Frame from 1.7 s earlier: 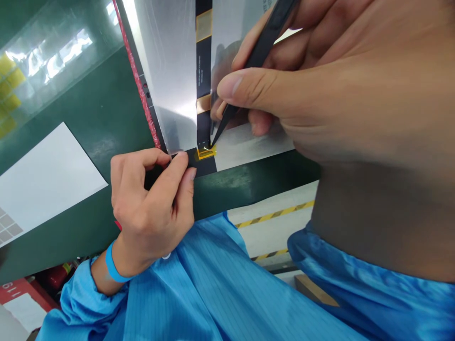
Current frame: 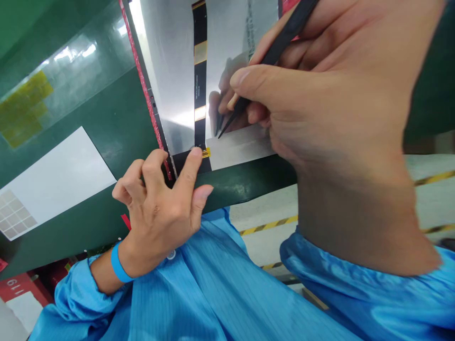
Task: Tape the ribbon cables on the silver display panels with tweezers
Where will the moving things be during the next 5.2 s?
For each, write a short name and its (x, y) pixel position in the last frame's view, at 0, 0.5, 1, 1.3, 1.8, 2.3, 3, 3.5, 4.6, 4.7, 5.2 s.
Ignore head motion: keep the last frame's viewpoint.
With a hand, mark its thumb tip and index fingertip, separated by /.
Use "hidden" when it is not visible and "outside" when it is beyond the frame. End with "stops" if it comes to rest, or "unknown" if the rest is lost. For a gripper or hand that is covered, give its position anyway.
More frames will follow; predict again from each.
black tweezers: (269, 61) (263, 75) (50, 172) (45, 206) (44, 205) (48, 201) (43, 208) (27, 229) (244, 59) (244, 58) (255, 61)
small gray tape piece: (29, 223) (29, 223) (29, 223) (29, 223) (29, 223) (29, 223) (49, 242) (25, 267) (195, 145) (194, 144) (203, 150)
left hand: (201, 185)/(197, 154) (220, 189)/(201, 156) (57, 224)/(34, 205) (81, 228)/(54, 205) (77, 229)/(50, 202) (78, 230)/(53, 200) (78, 228)/(54, 200) (62, 224)/(49, 199) (184, 170)/(191, 154) stops
right hand: (226, 80)/(254, 86) (217, 92)/(249, 94) (38, 182)/(54, 170) (36, 220)/(50, 208) (44, 219)/(49, 210) (49, 210)/(51, 208) (40, 224)/(52, 211) (6, 254)/(45, 221) (188, 89)/(223, 89) (188, 81)/(228, 84) (209, 99)/(221, 89)

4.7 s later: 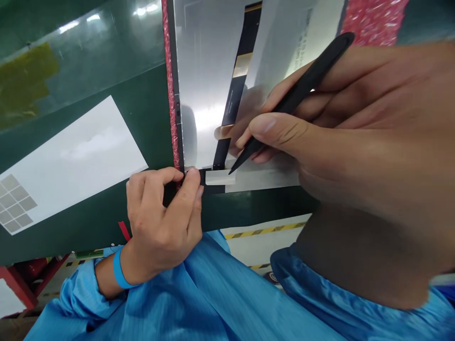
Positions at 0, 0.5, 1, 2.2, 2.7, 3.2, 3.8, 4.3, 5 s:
black tweezers: (291, 100) (292, 100) (292, 101) (294, 102) (298, 96) (330, 93) (349, 89) (316, 100) (358, 93)
silver display panel on red bubble wrap: (256, 74) (256, 74) (256, 74) (256, 74) (256, 74) (256, 74) (256, 74) (256, 74) (242, 111)
small gray tape piece: (220, 177) (220, 177) (221, 176) (224, 174) (223, 173) (203, 169) stops
left hand: (190, 187)/(200, 174) (192, 185)/(200, 175) (190, 185)/(208, 181) (190, 187)/(211, 172) (189, 188)/(214, 170) (199, 197)/(215, 168) (227, 218)/(209, 171) (216, 214)/(199, 178) (195, 143)/(148, 102)
right hand: (230, 112)/(258, 115) (232, 123)/(249, 118) (239, 125)/(256, 122) (237, 125)/(252, 122) (235, 120)/(249, 120) (265, 112)/(285, 109) (280, 103)/(305, 104) (276, 105)/(291, 106) (339, 73)/(341, 92)

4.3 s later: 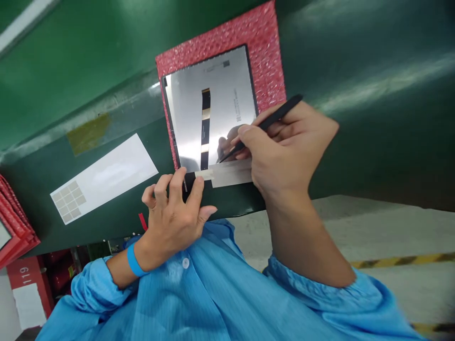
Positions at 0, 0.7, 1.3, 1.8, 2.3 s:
black tweezers: (261, 127) (297, 120) (314, 127) (277, 134) (285, 139)
silver display panel on red bubble wrap: (215, 116) (213, 130) (211, 134) (220, 125) (222, 124)
left hand: (213, 205)/(200, 180) (192, 154)/(164, 132) (184, 142)/(169, 130) unknown
right hand: (240, 130)/(247, 131) (282, 110)/(285, 120) (284, 120)/(290, 119) (256, 128)/(259, 134) (270, 131)/(272, 133)

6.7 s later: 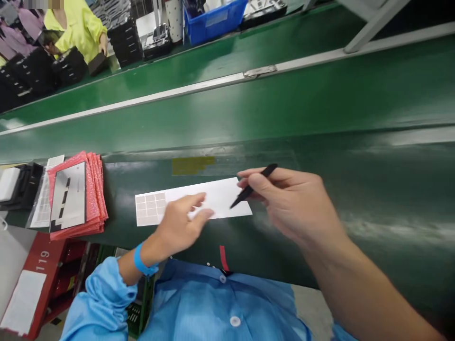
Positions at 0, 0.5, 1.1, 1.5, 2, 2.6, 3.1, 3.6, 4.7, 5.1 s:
black tweezers: (254, 185) (239, 139) (238, 141) (238, 142) (239, 142) (236, 138) (238, 145) stops
left hand: (201, 206)/(202, 200) (206, 166)/(209, 161) stops
right hand: (245, 173)/(241, 176) (225, 142)/(232, 143) (228, 143)/(232, 144) (228, 144)/(231, 144) (229, 144)/(231, 144) (231, 138)/(234, 139) (224, 144)/(234, 145) (222, 148)/(233, 147) stops

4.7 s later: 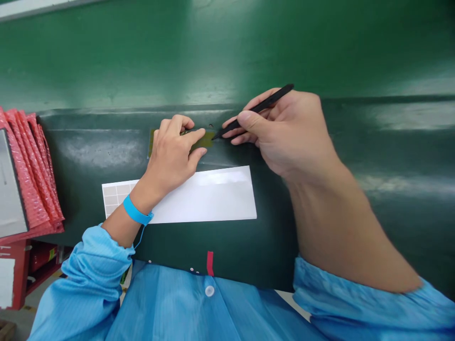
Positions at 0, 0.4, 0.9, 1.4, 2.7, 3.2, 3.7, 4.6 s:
black tweezers: (254, 111) (251, 111) (250, 114) (261, 113) outside outside outside outside
silver display panel on red bubble wrap: hidden hidden hidden hidden outside outside outside (377, 169)
small yellow tape piece: (210, 138) (212, 137) (212, 146) (217, 144) outside outside outside outside
left hand: (200, 149)/(205, 137) (201, 150)/(205, 137) (204, 155)/(206, 138) (200, 150)/(203, 134) outside outside unknown
right hand: (226, 115)/(242, 116) (225, 115)/(239, 115) (233, 119)/(240, 120) (246, 110)/(260, 113) unknown

